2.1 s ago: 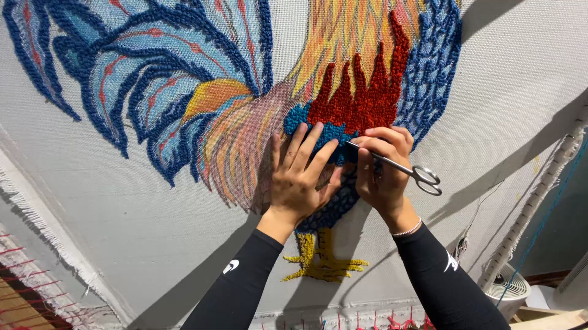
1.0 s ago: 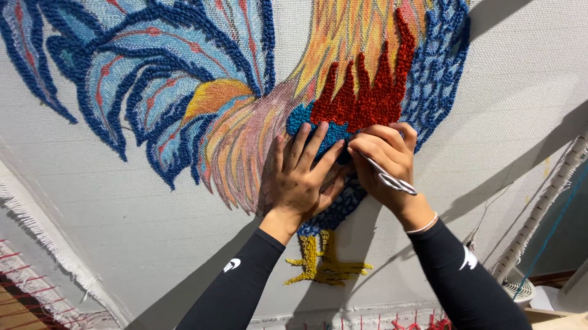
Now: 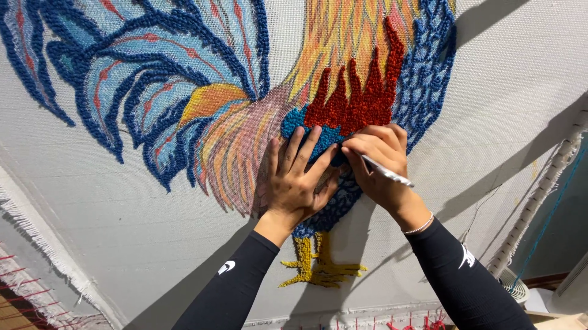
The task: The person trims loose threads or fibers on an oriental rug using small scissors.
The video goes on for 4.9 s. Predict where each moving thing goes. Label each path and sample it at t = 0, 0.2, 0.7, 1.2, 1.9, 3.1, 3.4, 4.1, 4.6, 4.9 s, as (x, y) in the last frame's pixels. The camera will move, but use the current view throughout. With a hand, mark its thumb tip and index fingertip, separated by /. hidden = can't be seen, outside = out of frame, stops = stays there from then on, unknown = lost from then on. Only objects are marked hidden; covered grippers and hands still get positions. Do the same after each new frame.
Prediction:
small silver scissors: (378, 167) (380, 164) (399, 170) (407, 169) (387, 166) (394, 158) (403, 157) (398, 156) (400, 154) (404, 153)
left hand: (335, 170)/(334, 144) (334, 172)/(334, 145) (335, 170)/(336, 145) (340, 172)/(329, 144) (348, 175)/(347, 141) (351, 172)/(349, 140) (353, 171)/(351, 139) stops
right hand: (343, 148)/(347, 146) (346, 147)/(348, 143) (358, 146)/(358, 145) (372, 149)/(373, 146) (358, 142)/(358, 138) (361, 139)/(362, 136) (367, 143)/(369, 140) (363, 140)/(365, 139) (365, 139)/(366, 137) (367, 139)/(369, 136)

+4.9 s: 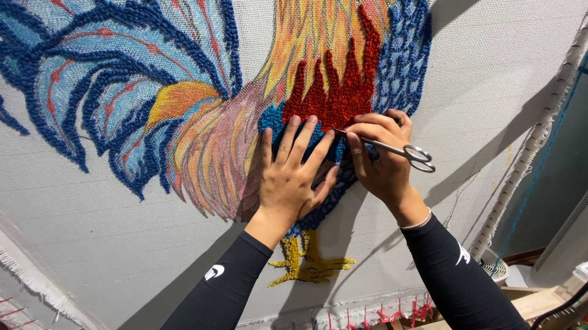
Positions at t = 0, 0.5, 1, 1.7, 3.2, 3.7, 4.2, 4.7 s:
small silver scissors: (386, 147) (386, 148) (384, 164) (382, 158) (382, 153) (383, 152) (374, 152) (379, 151)
right hand: (348, 135)/(349, 131) (349, 133)/(351, 131) (346, 148)/(348, 146) (343, 144)/(345, 141) (345, 141)/(346, 140) (347, 140)/(347, 139) (339, 139)/(340, 138) (342, 139)/(343, 137)

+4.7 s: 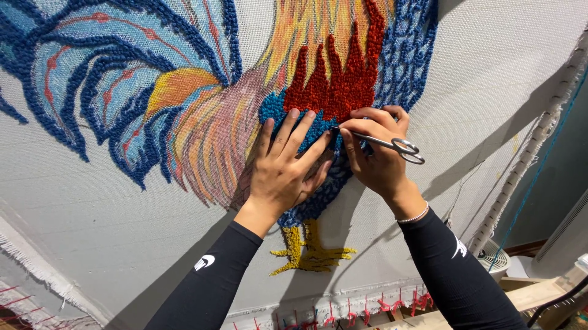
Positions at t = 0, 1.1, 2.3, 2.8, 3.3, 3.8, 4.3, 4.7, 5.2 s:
small silver scissors: (379, 142) (382, 144) (367, 148) (371, 142) stops
left hand: (327, 161)/(328, 132) (330, 157)/(329, 126) (318, 164)/(317, 133) stops
right hand: (342, 129)/(343, 128) (345, 130)/(347, 128) (329, 132)/(329, 130) (332, 132)/(333, 129) (331, 132)/(332, 129) (336, 132)/(338, 129) (330, 130)/(332, 127) (334, 131)/(337, 126) (334, 132)/(336, 129)

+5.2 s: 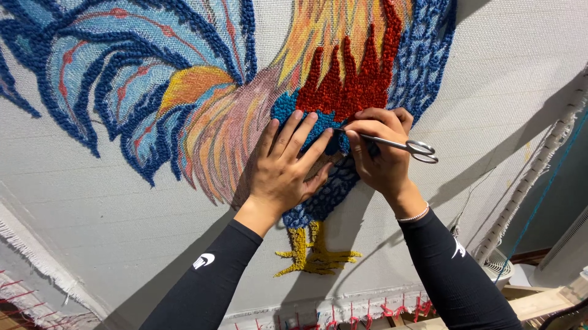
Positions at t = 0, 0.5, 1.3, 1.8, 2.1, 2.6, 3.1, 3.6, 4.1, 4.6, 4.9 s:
small silver scissors: (388, 142) (380, 141) (391, 144) (389, 145) (387, 144) (392, 147) (385, 147) (385, 144) (374, 147) (384, 147) (377, 145)
right hand: (347, 132)/(350, 129) (341, 129)/(345, 127) (349, 131)/(352, 130) (348, 130)/(350, 127) (346, 131)/(348, 129) (350, 131)/(354, 130) (342, 132)/(343, 130) (344, 132)/(347, 130) (336, 131)/(338, 128) stops

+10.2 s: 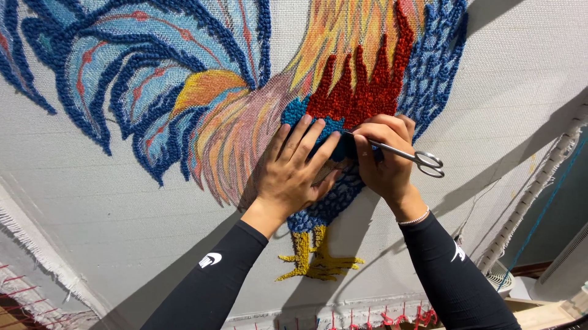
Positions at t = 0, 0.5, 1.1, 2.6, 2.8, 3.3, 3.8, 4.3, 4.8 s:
small silver scissors: (396, 151) (400, 153) (392, 152) (400, 171) (393, 171) (386, 166) (385, 164) (381, 162) (386, 163)
right hand: (355, 134)/(358, 134) (357, 135)/(360, 135) (353, 134)/(355, 134) (360, 147)/(361, 147) (353, 148)/(356, 146) (347, 143)/(349, 143) (346, 143)/(347, 143) (344, 140)/(346, 141) (348, 143)/(349, 144)

